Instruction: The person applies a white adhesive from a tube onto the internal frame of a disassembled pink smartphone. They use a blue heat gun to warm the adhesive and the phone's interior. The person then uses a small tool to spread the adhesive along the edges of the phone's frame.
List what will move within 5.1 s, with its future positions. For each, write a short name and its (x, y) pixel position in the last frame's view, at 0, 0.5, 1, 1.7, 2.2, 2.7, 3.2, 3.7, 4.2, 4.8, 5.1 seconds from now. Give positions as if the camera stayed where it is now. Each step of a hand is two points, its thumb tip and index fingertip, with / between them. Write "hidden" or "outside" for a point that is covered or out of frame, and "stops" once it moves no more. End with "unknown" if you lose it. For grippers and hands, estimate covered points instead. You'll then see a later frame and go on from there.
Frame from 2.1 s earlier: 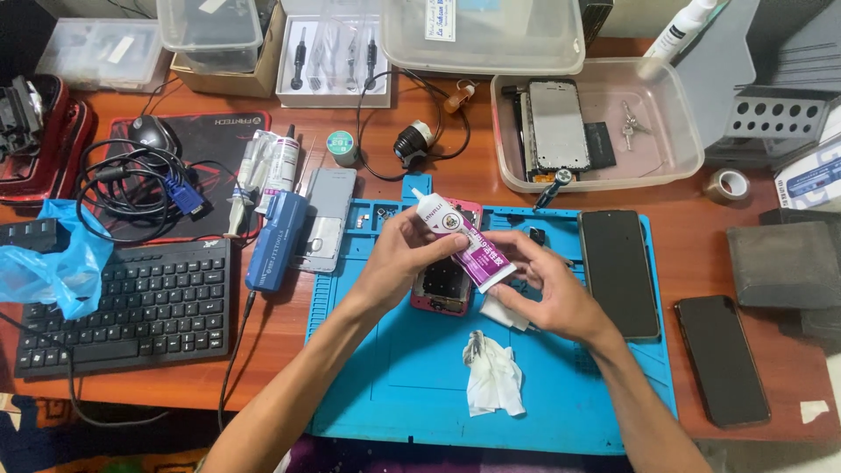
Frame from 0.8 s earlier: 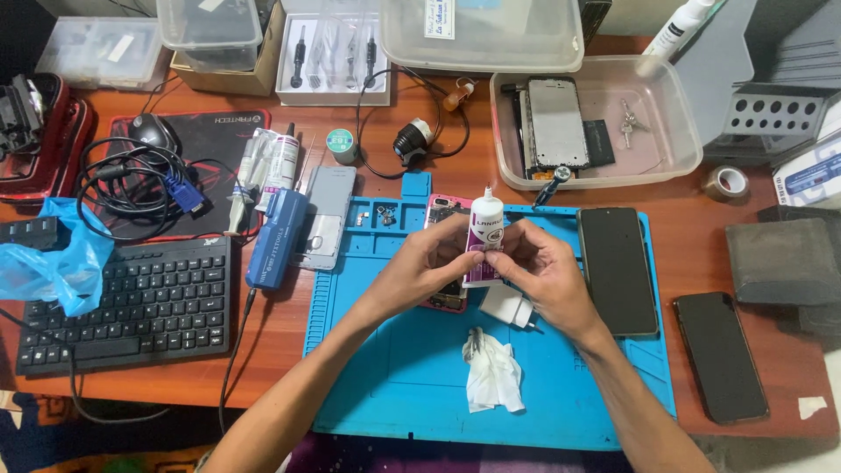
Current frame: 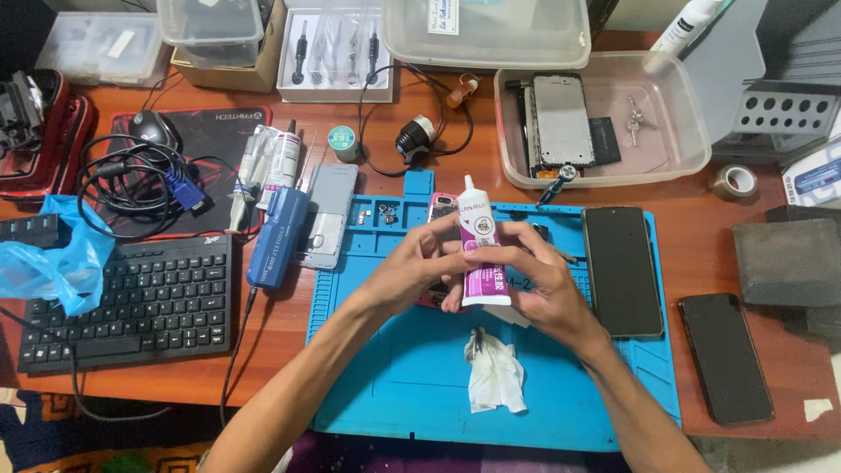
white and purple glue tube: (481, 246) (529, 236) (520, 227) (535, 217) (515, 263) (478, 292) (474, 291) (476, 287) (478, 285) (482, 280) (483, 277)
left hand: (480, 259)/(492, 226) (434, 211)/(449, 210) (452, 251)/(425, 203) (450, 215)/(458, 185) (440, 222)/(480, 244) (458, 221)/(486, 237) (464, 226)/(486, 244) (461, 226)/(486, 239) (460, 226)/(489, 244) (458, 226)/(488, 250) (453, 225)/(482, 254)
right hand: (480, 295)/(475, 250) (538, 304)/(520, 256) (514, 278)/(523, 267) (540, 255)/(549, 195) (518, 269)/(520, 245) (471, 300)/(473, 278) (469, 300)/(467, 277) (471, 295)/(470, 274) (472, 293)/(472, 275) (480, 289)/(479, 272) (480, 285)/(478, 267)

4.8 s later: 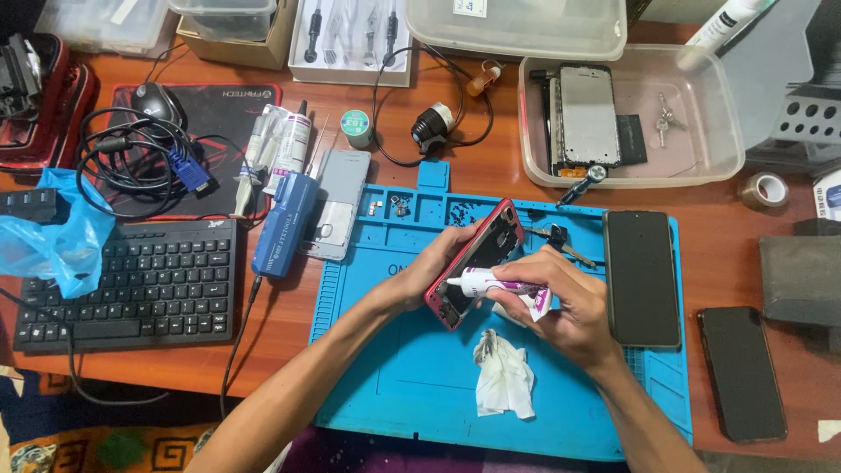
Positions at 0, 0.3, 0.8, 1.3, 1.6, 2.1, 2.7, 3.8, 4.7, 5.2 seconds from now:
white and purple glue tube: (501, 285) (502, 282) (504, 285) (508, 281) (510, 282) (512, 277) stops
right hand: (498, 293)/(498, 276) (498, 289)/(498, 272) (501, 292)/(502, 276) (504, 288)/(504, 274) (507, 289)/(509, 273) (508, 284)/(510, 270) (510, 281)/(512, 267) (509, 284)/(512, 270) (511, 286)/(515, 274) (515, 280)/(519, 270)

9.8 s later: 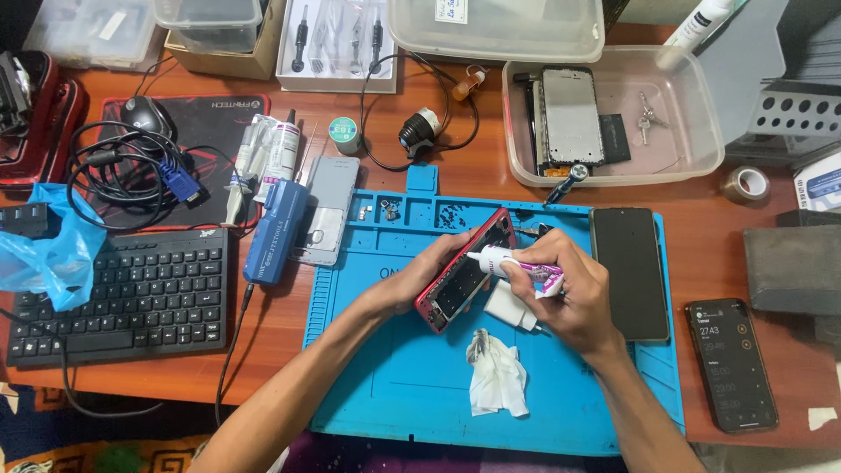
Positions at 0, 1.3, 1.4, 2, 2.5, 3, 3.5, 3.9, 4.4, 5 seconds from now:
white and purple glue tube: (518, 268) (523, 264) (523, 264) (525, 263) (528, 261) (530, 259) (532, 257) (533, 255) (536, 254) (539, 251)
right hand: (508, 267)/(516, 259) (514, 258)/(522, 254) (515, 259)/(524, 253) (514, 261)/(524, 254) (518, 256)/(527, 250) (521, 255)/(531, 247) (519, 255)/(531, 245) (521, 251)/(533, 243) (524, 249)/(537, 243) (531, 245)/(541, 240)

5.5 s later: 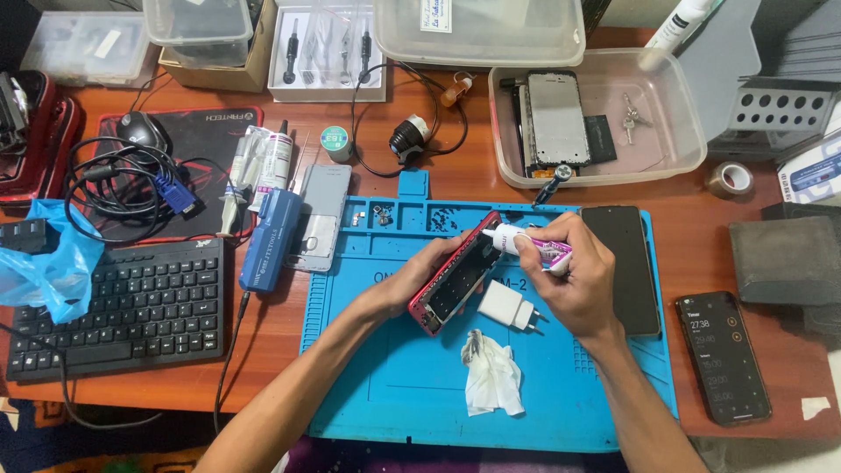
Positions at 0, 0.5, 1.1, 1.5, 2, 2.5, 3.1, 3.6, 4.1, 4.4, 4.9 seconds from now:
white and purple glue tube: (530, 246) (532, 245) (537, 241) (539, 239) (546, 236) (548, 235) stops
right hand: (521, 240)/(531, 235) (523, 238)/(535, 234) (529, 232)/(538, 232) (532, 231)/(542, 230) (536, 227)/(547, 226) (539, 226)/(549, 226) (542, 224)/(551, 225) (539, 225)/(549, 226) (541, 225)/(550, 224) (539, 224)/(548, 226) (530, 231)/(557, 225)

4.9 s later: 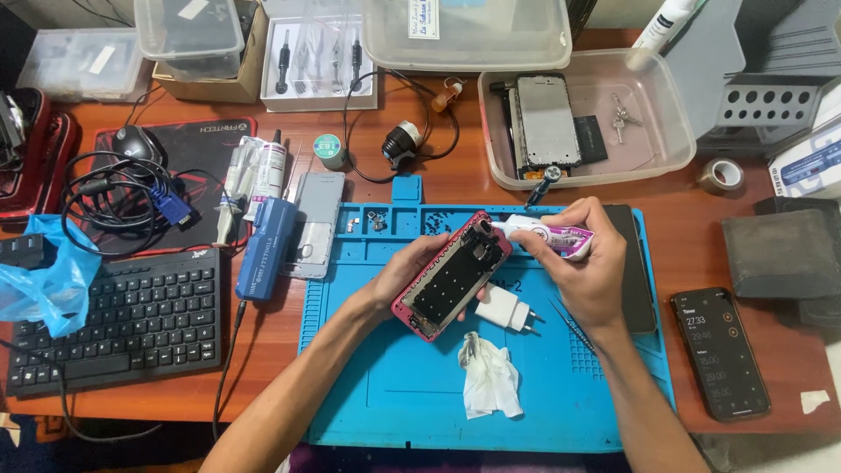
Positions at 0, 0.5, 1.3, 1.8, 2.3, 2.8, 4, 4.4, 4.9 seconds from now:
left hand: (455, 234)/(492, 258) (452, 229)/(491, 258) (456, 230)/(492, 259) (453, 225)/(493, 257) (448, 226)/(492, 254) (444, 223)/(491, 253) (439, 216)/(487, 252) stops

